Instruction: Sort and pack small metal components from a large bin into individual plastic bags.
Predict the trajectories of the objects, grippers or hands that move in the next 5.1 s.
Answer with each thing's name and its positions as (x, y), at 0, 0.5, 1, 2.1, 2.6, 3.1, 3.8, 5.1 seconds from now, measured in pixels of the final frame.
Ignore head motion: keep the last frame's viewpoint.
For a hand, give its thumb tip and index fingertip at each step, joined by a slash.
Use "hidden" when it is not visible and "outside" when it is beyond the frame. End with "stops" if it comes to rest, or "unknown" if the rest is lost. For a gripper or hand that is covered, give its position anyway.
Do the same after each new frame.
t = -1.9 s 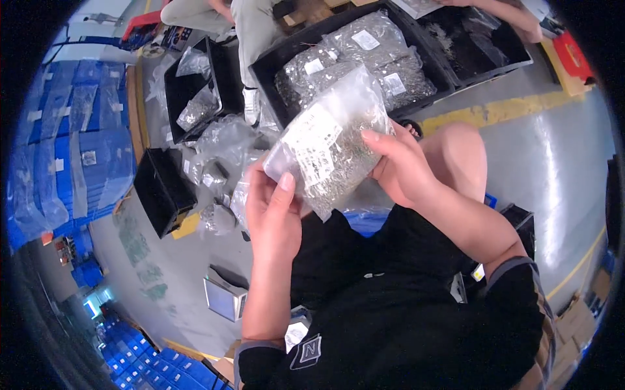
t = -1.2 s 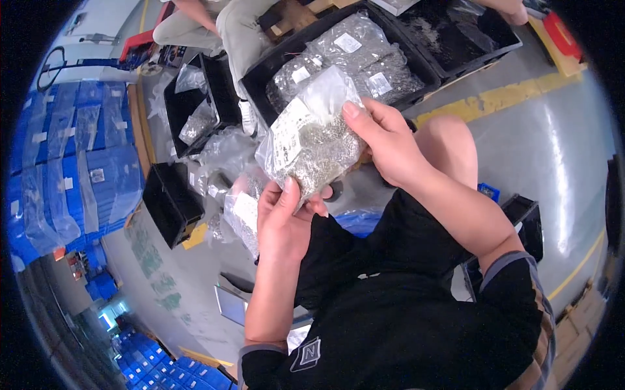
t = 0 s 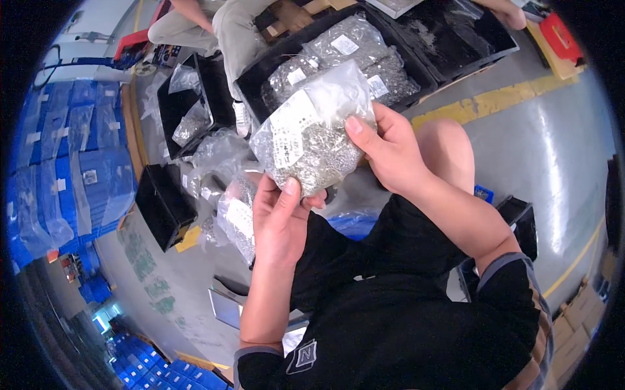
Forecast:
small labeled bag of metal parts: (313, 130) (297, 148) (296, 150) (331, 87) (386, 11) (369, 9) (265, 78) hidden
large labeled bag of metal parts: (237, 216) (237, 216) (237, 216) (237, 216) (253, 207) (252, 210) (269, 213) (265, 180)
left hand: (290, 180)/(295, 163) (303, 198)/(284, 165) (302, 198)/(286, 168) (287, 179)/(269, 152) (257, 227)/(234, 204) (251, 229)/(217, 210) (266, 238)/(251, 224) (273, 196)/(266, 200)
right hand: (348, 124)/(334, 113) (358, 135)/(342, 115) (353, 137)/(338, 114) (341, 110)/(341, 83) (385, 20)/(395, 14) (391, 16)/(411, 8) (285, 200)/(284, 182) (225, 199)/(220, 193)

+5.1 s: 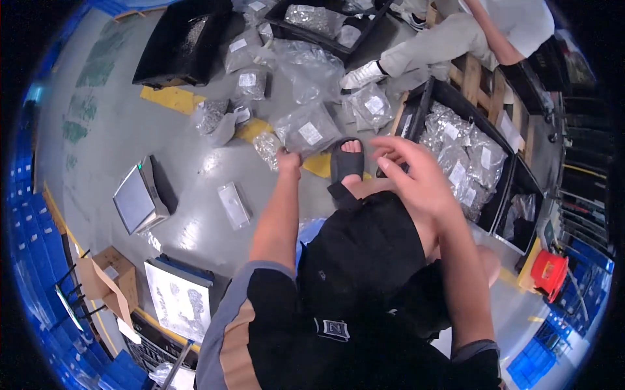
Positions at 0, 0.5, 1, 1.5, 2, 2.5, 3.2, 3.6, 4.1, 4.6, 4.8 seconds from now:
large labeled bag of metal parts: (309, 131) (296, 122) (296, 122) hidden hidden hidden hidden hidden hidden hidden hidden
black bin with loose metal parts: (520, 210) (520, 210) (520, 210) (520, 208) (521, 208) (547, 216) (479, 177) (456, 188) stops
narrow clear plastic strip: hidden hidden hidden hidden (479, 160) (479, 160) (479, 160) (479, 160) (479, 160) (461, 169) (466, 164)
left hand: (304, 152)/(289, 145) (269, 144)/(264, 127) (343, 100)/(344, 85) (400, 119)/(404, 86) (401, 122)/(403, 88) (445, 128)/(438, 102) (420, 150)/(411, 119) (394, 108)/(385, 90) (357, 67)/(361, 61) (369, 70)/(374, 65) (375, 72)/(380, 66)
right hand: (384, 161)/(377, 144) (455, 216)/(452, 208) (498, 260)/(501, 254) (506, 230)/(499, 231) (509, 237)/(509, 237) (529, 265)/(533, 260) (478, 247)/(482, 231) (522, 244)/(532, 240) (499, 187)/(502, 169) (473, 171)/(472, 162) (474, 169)/(473, 156)

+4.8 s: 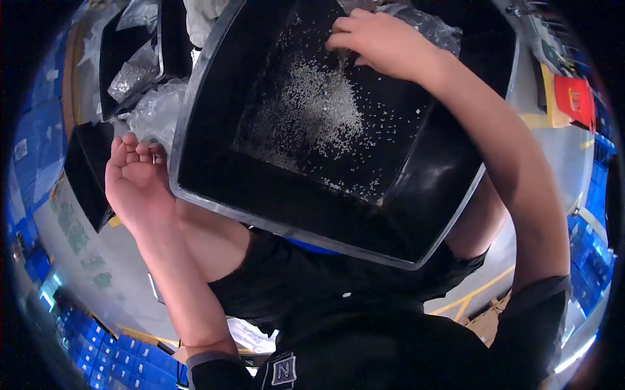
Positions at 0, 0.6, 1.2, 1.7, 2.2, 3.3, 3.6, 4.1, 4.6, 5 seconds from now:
narrow clear plastic strip: (341, 63) (339, 89) (350, 146) (421, 183) (387, 125) (469, 37) (490, 34) hidden hidden hidden
left hand: (121, 152)/(121, 139) (127, 141)/(130, 130) (128, 134)/(131, 118) (399, 186)/(391, 169) (323, 135)/(313, 127) (180, 62)/(190, 50) (230, 56)/(244, 49) (462, 142)/(451, 130) (504, 270)/(521, 219) (221, 177)/(203, 165)
right hand: (359, 57)/(337, 45) (368, 79)/(378, 67) (410, 153)/(415, 142) (417, 195)/(429, 181) (451, 131)/(455, 125) (471, 38)/(465, 41) (477, 37)/(465, 51) (527, 47)/(523, 36) (547, 64)/(544, 69) (542, 39)/(542, 46)

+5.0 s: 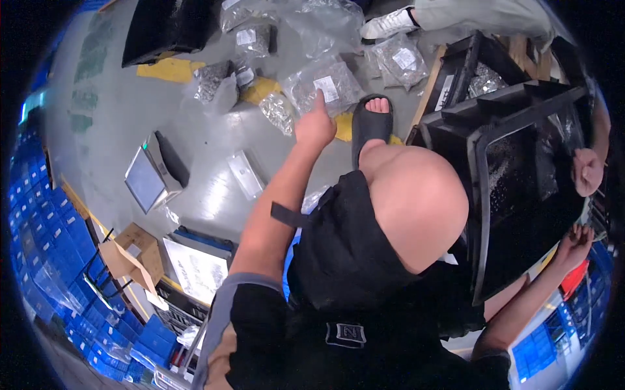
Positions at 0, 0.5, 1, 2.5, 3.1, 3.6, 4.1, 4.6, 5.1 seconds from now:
narrow clear plastic strip: hidden hidden hidden hidden (588, 237) (592, 214) (522, 209) (521, 208) hidden
empty clear plastic bag: (549, 161) (549, 161) (549, 161) (549, 161) (549, 161) (549, 161) (549, 161) (540, 155) (562, 202)
left hand: (327, 117)/(316, 91) (335, 123)/(326, 95) (334, 121)/(326, 94) (360, 45)/(369, 35) (497, 277)/(493, 277) (497, 222)/(491, 221) (530, 176)/(534, 167) (531, 127)/(528, 120) (559, 164)/(557, 157)
right hand: (590, 228)/(587, 231) (592, 227)/(588, 232) (592, 225)/(589, 228) (588, 231)/(591, 225) (584, 228)/(587, 224) (589, 215)/(588, 212) (523, 209)/(521, 208) (515, 213)/(518, 218) (562, 254)/(578, 241)

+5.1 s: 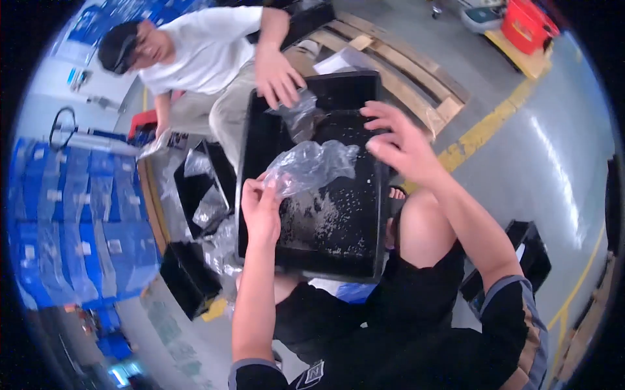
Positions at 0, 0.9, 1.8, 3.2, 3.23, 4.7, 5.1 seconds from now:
empty clear plastic bag: (309, 167) (276, 193) (277, 160) (267, 186) (269, 187) (294, 217) (297, 214)
left hand: (271, 182)/(265, 188) (246, 215)/(243, 208) (268, 200)/(243, 196) (246, 205)/(239, 192) (245, 207)/(239, 195) (283, 181)/(274, 177) (241, 178)/(253, 187)
right hand: (373, 147)/(371, 107) (312, 166)/(310, 162) (304, 155)/(310, 157) (304, 169)/(306, 137) (309, 153)/(307, 130) (306, 157)/(290, 154) (299, 156)/(291, 165)

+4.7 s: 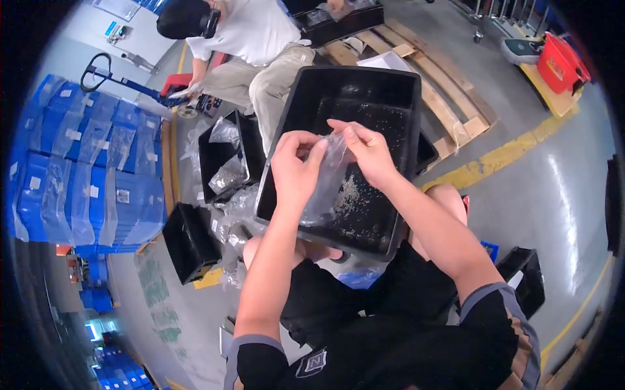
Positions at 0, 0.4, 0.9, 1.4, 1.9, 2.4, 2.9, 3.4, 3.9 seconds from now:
empty clear plastic bag: (325, 180) (328, 179) (333, 170) (298, 149) (285, 164) (295, 164) (288, 154) (280, 141) (208, 196)
left hand: (321, 146)/(313, 141) (282, 136)/(291, 147) (299, 152)/(309, 153) (287, 157)/(299, 156) (261, 182)/(266, 174) (302, 186)/(292, 182) (328, 185)/(318, 176) (304, 170)/(300, 161) (183, 211)/(178, 208)
right hand: (348, 128)/(332, 124) (341, 126)/(331, 134) (355, 114)/(344, 124) (347, 131)/(336, 121) (331, 161)/(330, 165) (334, 178)/(326, 164) (342, 169)/(334, 147) (336, 173)/(324, 158) (349, 136)/(353, 102)

